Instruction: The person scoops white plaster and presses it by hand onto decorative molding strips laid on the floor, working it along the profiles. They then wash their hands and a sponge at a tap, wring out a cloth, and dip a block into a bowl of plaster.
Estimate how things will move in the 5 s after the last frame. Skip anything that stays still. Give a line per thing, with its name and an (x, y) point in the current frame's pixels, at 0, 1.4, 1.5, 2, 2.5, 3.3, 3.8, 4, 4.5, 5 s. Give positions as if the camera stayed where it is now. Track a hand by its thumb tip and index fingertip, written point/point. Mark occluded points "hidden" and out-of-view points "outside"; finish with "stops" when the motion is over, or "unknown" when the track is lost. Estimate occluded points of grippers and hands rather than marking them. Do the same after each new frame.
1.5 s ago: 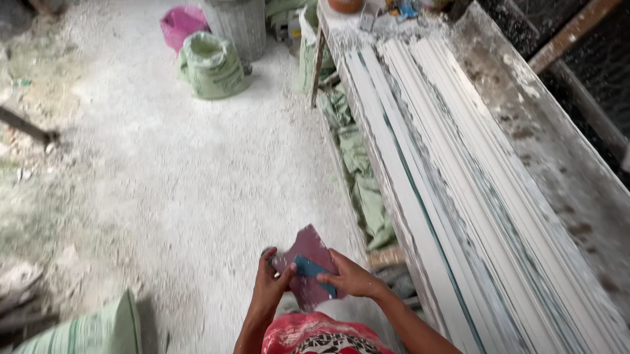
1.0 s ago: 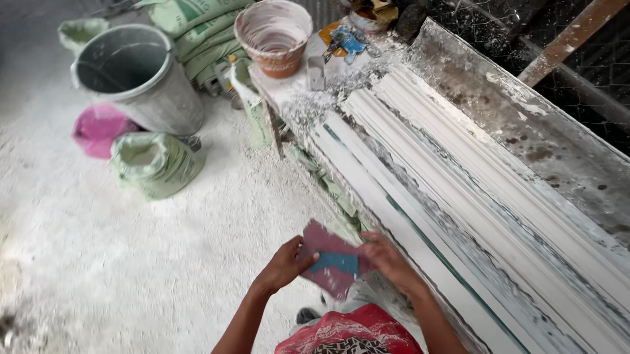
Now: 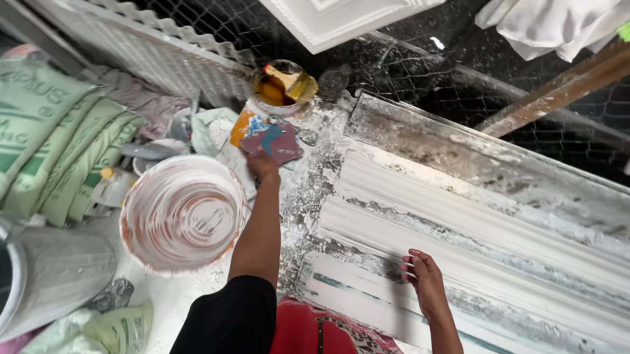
purple and blue plastic scrapers: (273, 142) (258, 136) stops
white cloth: (551, 25) (423, 273) (439, 291) outside outside outside outside outside outside outside
left hand: (259, 141)/(254, 146) (404, 211)/(416, 201) (402, 244)/(415, 228) outside outside outside outside outside outside outside
right hand: (416, 258)/(409, 252) (513, 344)/(524, 325) outside/(572, 345) (422, 312)/(413, 298) (303, 317)/(297, 319) outside outside outside outside outside

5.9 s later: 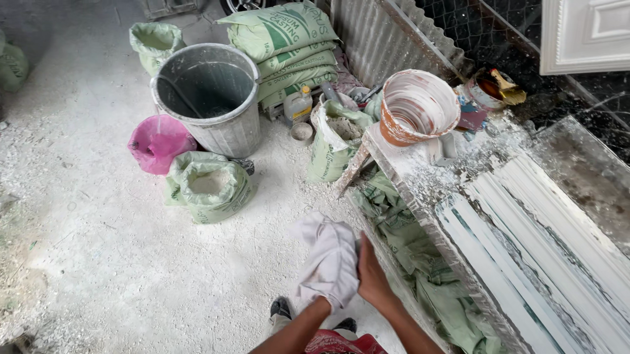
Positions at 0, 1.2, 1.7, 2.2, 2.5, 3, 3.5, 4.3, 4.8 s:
white cloth: (328, 259) (315, 237) (311, 239) (372, 235) (462, 214) (437, 285) (526, 248) outside outside
left hand: (332, 246)/(344, 234) (318, 217)/(324, 209) (334, 241)/(340, 231) (396, 278)/(394, 243) (379, 284)/(389, 273) (467, 279)/(467, 281) (504, 237)/(506, 246) unknown
right hand: (338, 270)/(364, 230) (338, 256)/(329, 226) (317, 253)/(310, 247) (391, 214)/(381, 208) (466, 201)/(455, 193) (480, 259)/(475, 249) outside/(625, 262) (586, 309)/(571, 300) (562, 283)/(548, 277)

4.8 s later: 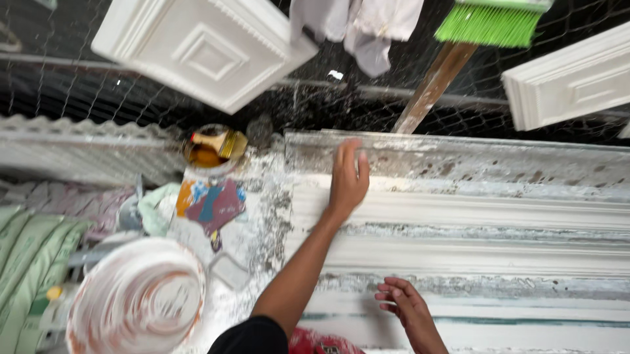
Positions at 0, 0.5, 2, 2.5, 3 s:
plaster-coated orange bucket: (138, 298) (138, 298) (172, 301) (159, 300) (119, 260)
small gray rectangular container: (229, 271) (229, 271) (252, 264) (145, 297) (120, 271)
left hand: (363, 154)/(360, 141) (282, 282)/(281, 268) (113, 323)/(115, 334) (105, 319)/(99, 329) (59, 296)/(66, 300)
right hand: (397, 289)/(386, 282) (371, 338)/(360, 331) (281, 275)/(280, 271) (170, 315)/(179, 312) (158, 285)/(155, 277)

